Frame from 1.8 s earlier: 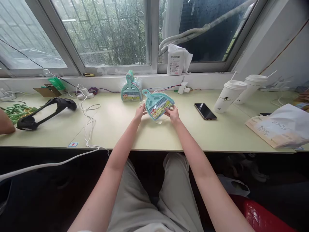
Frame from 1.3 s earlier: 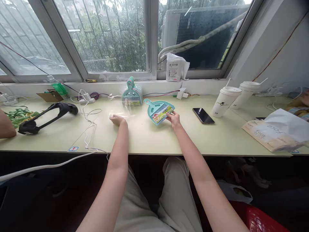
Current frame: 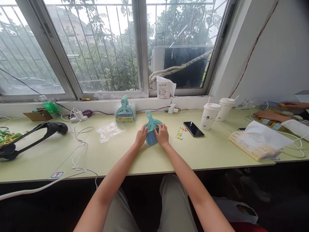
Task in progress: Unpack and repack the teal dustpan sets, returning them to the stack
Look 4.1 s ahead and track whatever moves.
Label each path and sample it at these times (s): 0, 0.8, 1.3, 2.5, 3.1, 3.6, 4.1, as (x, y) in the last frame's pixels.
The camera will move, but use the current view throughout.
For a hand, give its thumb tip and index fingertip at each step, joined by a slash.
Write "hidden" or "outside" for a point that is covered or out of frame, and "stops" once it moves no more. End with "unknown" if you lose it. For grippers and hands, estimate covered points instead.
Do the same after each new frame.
teal dustpan: (153, 127) (143, 134) (143, 134) (158, 137) (157, 131) (139, 126) (139, 127)
small teal brush with blue bristles: (152, 131) (166, 139) (167, 139) (158, 138) (156, 134) (139, 126) (140, 127)
colorful label card: (181, 132) (181, 132) (181, 132) (181, 132) (181, 132) (157, 131) (160, 132)
left hand: (148, 128)/(149, 125) (134, 128)/(134, 132) (134, 131)/(133, 133) (144, 136)/(148, 136) (152, 130)/(154, 131) (134, 126)/(135, 127) (134, 126)/(135, 127)
right hand: (154, 128)/(156, 126) (166, 131)/(167, 131) (164, 132)/(166, 132) (153, 136)/(154, 136) (161, 126)/(159, 126) (159, 132)/(156, 133) (168, 132)/(163, 131)

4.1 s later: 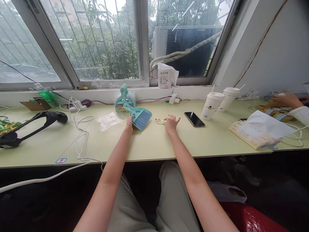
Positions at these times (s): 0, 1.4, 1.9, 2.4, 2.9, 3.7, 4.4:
teal dustpan: (139, 117) (147, 116) (149, 115) (152, 116) (148, 121) (153, 115) (151, 113)
small teal brush with blue bristles: (140, 117) (147, 116) (149, 115) (152, 116) (149, 121) (153, 115) (151, 113)
colorful label card: (161, 121) (151, 120) (153, 119) (156, 120) (153, 122) (155, 118) (153, 117)
clear plastic bag: (110, 120) (110, 120) (110, 120) (111, 123) (120, 123) (128, 111) (137, 109)
left hand: (134, 115)/(135, 117) (148, 120)/(146, 115) (149, 121)/(148, 115) (127, 119)/(126, 121) (130, 123)/(132, 120) (140, 115)/(134, 109) (140, 113)/(137, 110)
right hand: (168, 122)/(163, 121) (149, 121)/(152, 115) (154, 118)/(156, 117) (157, 119)/(158, 117) (155, 122)/(155, 120) (157, 118)/(159, 116) (155, 117)/(156, 116)

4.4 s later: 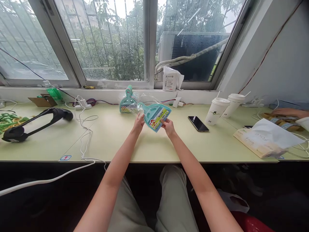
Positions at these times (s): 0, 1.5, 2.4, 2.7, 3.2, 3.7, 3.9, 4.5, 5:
teal dustpan: (155, 115) (158, 112) (159, 110) (159, 111) (161, 111) (160, 111) (160, 112) (151, 112) (156, 117)
small teal brush with blue bristles: (155, 115) (158, 113) (159, 111) (159, 112) (161, 112) (160, 113) (160, 113) (152, 113) (156, 117)
colorful label card: (159, 119) (161, 120) (161, 117) (161, 118) (164, 118) (163, 119) (163, 119) (153, 117) (158, 122)
clear plastic bag: (142, 110) (158, 112) (159, 113) (160, 114) (161, 114) (161, 115) (161, 115) (152, 114) (157, 119)
left hand: (145, 114)/(142, 111) (157, 122)/(158, 118) (159, 127)/(163, 124) (156, 120)/(158, 117) (158, 121)/(160, 118) (158, 122)/(160, 119) (157, 123)/(159, 119) (146, 120)/(148, 117) (151, 125)/(152, 124)
right hand: (160, 119)/(160, 118) (162, 117)/(164, 117) (162, 119)/(166, 115) (163, 119)/(167, 116) (164, 120)/(168, 116) (165, 120)/(167, 116) (164, 119)/(167, 116) (168, 119)/(166, 114) (167, 118)/(166, 119)

